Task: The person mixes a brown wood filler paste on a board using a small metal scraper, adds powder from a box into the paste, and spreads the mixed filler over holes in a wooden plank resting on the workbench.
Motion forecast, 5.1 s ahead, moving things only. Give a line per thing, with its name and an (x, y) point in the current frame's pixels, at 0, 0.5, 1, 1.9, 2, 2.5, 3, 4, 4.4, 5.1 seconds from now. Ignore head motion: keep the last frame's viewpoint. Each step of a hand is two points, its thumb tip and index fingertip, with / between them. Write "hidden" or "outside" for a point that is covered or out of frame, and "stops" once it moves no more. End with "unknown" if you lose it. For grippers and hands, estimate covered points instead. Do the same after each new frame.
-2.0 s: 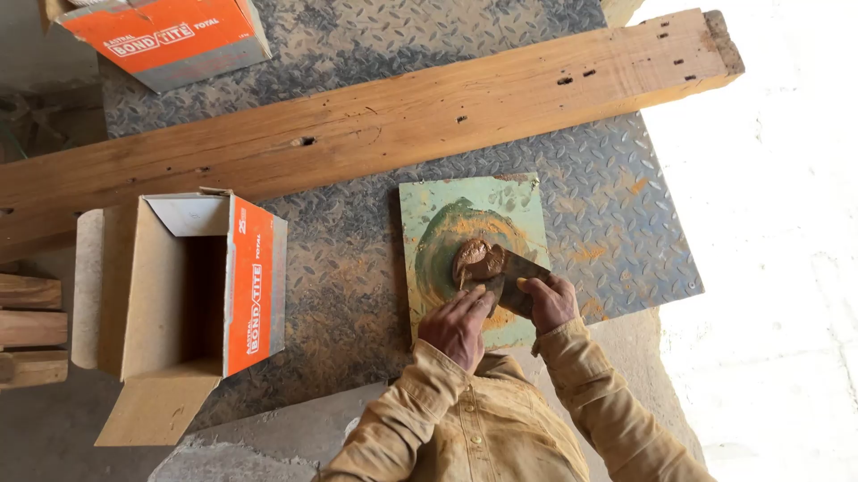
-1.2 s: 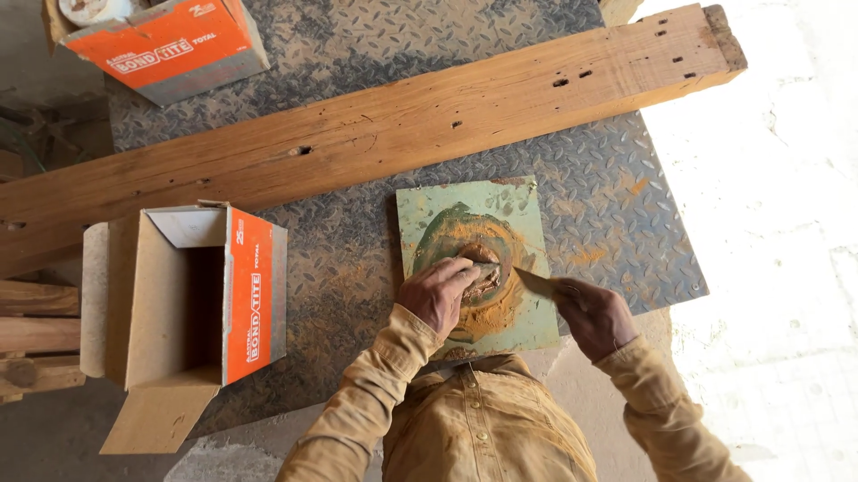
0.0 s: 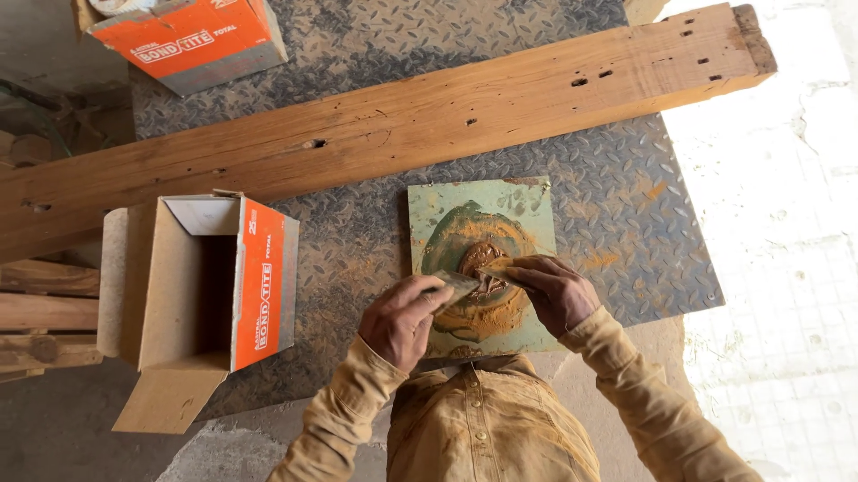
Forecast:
dark wide metal scraper: (504, 269) (503, 273) (496, 277) (484, 311) (507, 304) (507, 275) (529, 262) (521, 264) (518, 293) (504, 228)
small silvery metal scraper: (453, 287) (466, 289) (467, 281) (474, 278) (468, 274) (478, 280) (408, 263) (384, 265) (390, 261) (394, 261)
left hand: (433, 305)/(447, 288) (447, 298)/(457, 285) (446, 292)/(456, 279) (453, 285)/(471, 271) (448, 283)/(463, 272) (461, 287)/(477, 275) (389, 268)/(395, 261) (371, 269)/(377, 265) (376, 261)/(382, 261) (381, 263)/(389, 262)
right hand: (518, 286)/(502, 272) (515, 291)/(501, 273) (511, 299)/(501, 278) (502, 329)/(486, 309) (526, 316)/(500, 308) (529, 284)/(515, 272) (535, 260)/(529, 253) (518, 261)/(518, 254) (522, 293)/(518, 301) (503, 220)/(505, 225)

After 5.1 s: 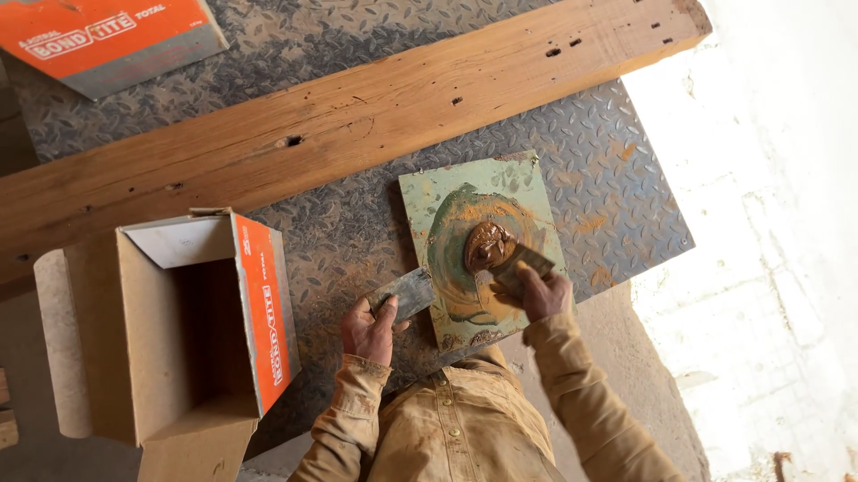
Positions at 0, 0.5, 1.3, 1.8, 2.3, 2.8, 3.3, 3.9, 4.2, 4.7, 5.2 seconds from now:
dark wide metal scraper: (521, 270) (501, 252) (495, 244) (499, 236) (493, 246) (498, 268) (540, 275) (513, 264) (533, 221) (502, 268) (500, 258)
small silvery metal scraper: (404, 296) (406, 295) (412, 302) (412, 303) (413, 302) (420, 302) (470, 353) stops
left hand: (391, 299)/(395, 295) (391, 301)/(394, 291) (398, 305)/(401, 301) (398, 309)/(401, 309) (398, 306)/(403, 305) (407, 306)/(410, 307) (461, 351)/(458, 328) (459, 356)/(465, 331) (460, 358)/(465, 331) (457, 353)/(462, 325) (455, 352)/(463, 330)
right hand: (525, 264)/(519, 265) (511, 259)/(500, 254) (522, 245)/(496, 245) (521, 241)/(504, 241) (507, 252)/(498, 247) (515, 269)/(495, 274) (532, 284)/(527, 288) (497, 260)/(493, 259) (540, 222)/(535, 216) (515, 280)/(491, 275) (521, 249)/(495, 255)

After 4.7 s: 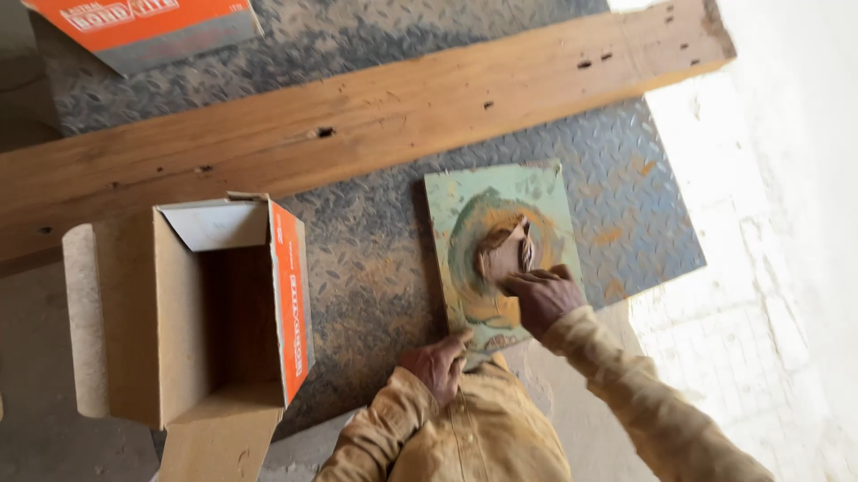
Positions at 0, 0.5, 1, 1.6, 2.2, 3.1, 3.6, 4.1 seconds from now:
dark wide metal scraper: (513, 277) (511, 268) (530, 260) (522, 264) (527, 231) (533, 260) (506, 265) (521, 248)
left hand: (461, 358)/(469, 330) (459, 357)/(467, 335) (459, 357)/(467, 334) (461, 356)/(467, 335) (457, 360)/(460, 339) (452, 358)/(454, 352) (451, 357)/(454, 346) (454, 362)/(460, 342)
right hand: (526, 291)/(502, 283) (535, 261)/(506, 264) (548, 252)/(517, 252) (544, 261)/(521, 257) (534, 221)/(521, 222) (534, 261)/(519, 252) (504, 275)/(503, 271) (535, 243)/(523, 235)

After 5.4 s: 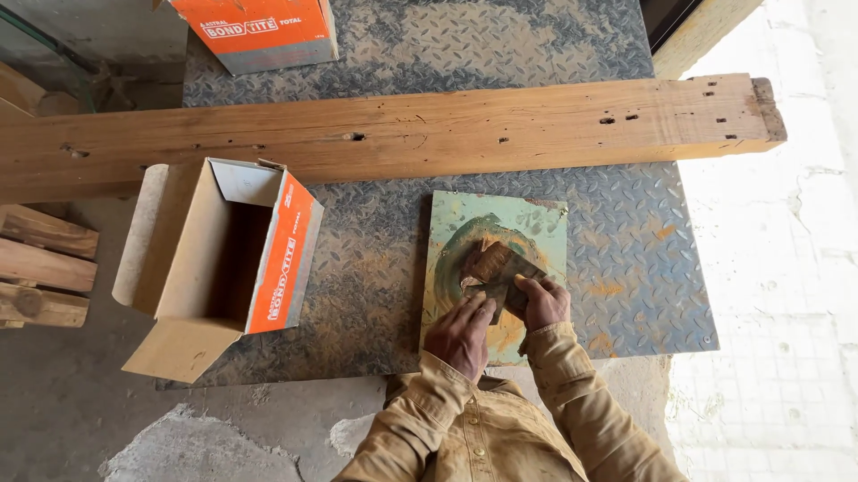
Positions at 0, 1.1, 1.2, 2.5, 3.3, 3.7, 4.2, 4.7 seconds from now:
dark wide metal scraper: (509, 277) (515, 289) (505, 302) (520, 272) (506, 274) (505, 270) (502, 273) (502, 292)
small silvery metal scraper: (489, 297) (498, 271) (497, 266) (477, 297) (483, 300) (480, 286) (474, 273) (481, 264)
left hand: (484, 319)/(486, 299) (484, 286)/(491, 272) (481, 277)/(489, 263) (463, 311)/(468, 296) (475, 324)/(481, 301) (470, 317)/(480, 295) (466, 301)/(478, 281) (468, 277)/(474, 263)
right hand: (524, 276)/(519, 281) (526, 286)/(515, 278) (524, 300)/(514, 291) (528, 278)/(521, 266) (521, 274)/(515, 270) (518, 270)/(514, 269) (517, 275)/(508, 267) (519, 291)/(511, 280)

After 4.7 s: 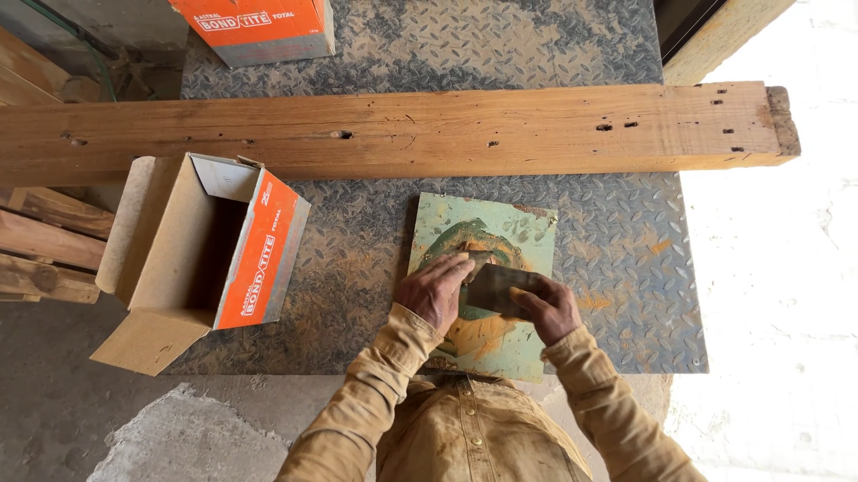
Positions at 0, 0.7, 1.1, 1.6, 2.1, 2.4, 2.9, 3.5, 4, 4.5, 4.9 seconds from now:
dark wide metal scraper: (501, 291) (506, 270) (507, 252) (496, 254) (495, 273) (495, 277) (532, 267) (508, 268) (526, 257) (523, 228) (476, 189)
small silvery metal scraper: (473, 261) (479, 278) (466, 271) (465, 268) (468, 264) (474, 263) (464, 267) (477, 281) (401, 281) (381, 286) (372, 285)
left hand: (461, 274)/(467, 260) (470, 290)/(481, 280) (446, 284)/(454, 268) (447, 280)/(455, 264) (450, 277)/(460, 264) (453, 278)/(463, 263) (447, 278)/(455, 266) (458, 292)/(470, 279) (387, 295)/(392, 282) (371, 296)/(376, 287) (362, 293)/(368, 284)
right hand: (518, 289)/(512, 279) (521, 278)/(506, 264) (522, 269)/(503, 254) (520, 278)/(502, 256) (522, 290)/(502, 267) (520, 296)/(503, 271) (545, 284)/(531, 271) (516, 271)/(507, 266) (537, 246)/(535, 245) (520, 224)/(521, 218) (469, 191)/(468, 193)

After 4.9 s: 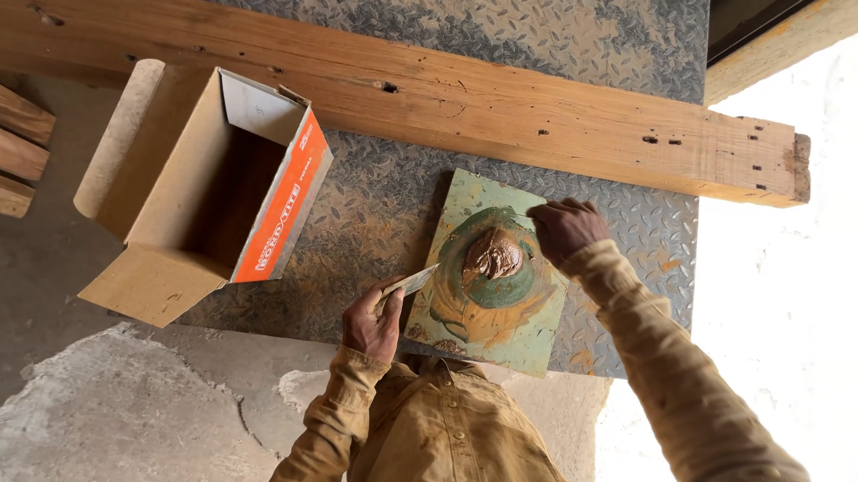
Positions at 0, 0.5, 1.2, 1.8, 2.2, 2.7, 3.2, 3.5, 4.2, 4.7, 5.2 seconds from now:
dark wide metal scraper: (540, 217) (533, 230) (525, 278) (490, 260) (489, 280) (488, 304) (538, 274) (537, 276) (551, 300) (530, 334) (550, 307)
small silvery metal scraper: (410, 284) (397, 279) (399, 283) (402, 286) (405, 284) (408, 277) (471, 284) (506, 294) (524, 288) (525, 282) (521, 301)
left hand: (400, 291)/(403, 278) (386, 287)/(388, 278) (387, 291)/(390, 280) (392, 294)/(393, 283) (394, 291)/(397, 280) (397, 284)/(400, 275) (457, 301)/(463, 286) (490, 314)/(503, 293) (506, 310)/(524, 294) (507, 295)/(521, 284) (505, 308)/(522, 301)
right hand: (535, 217)/(528, 215) (536, 224)/(518, 227) (528, 282)/(521, 272) (496, 263)/(485, 258) (493, 275)/(486, 274) (494, 305)/(483, 306) (549, 270)/(542, 263) (552, 271)/(549, 268) (556, 296)/(546, 285) (546, 331)/(534, 314) (560, 318)/(551, 304)

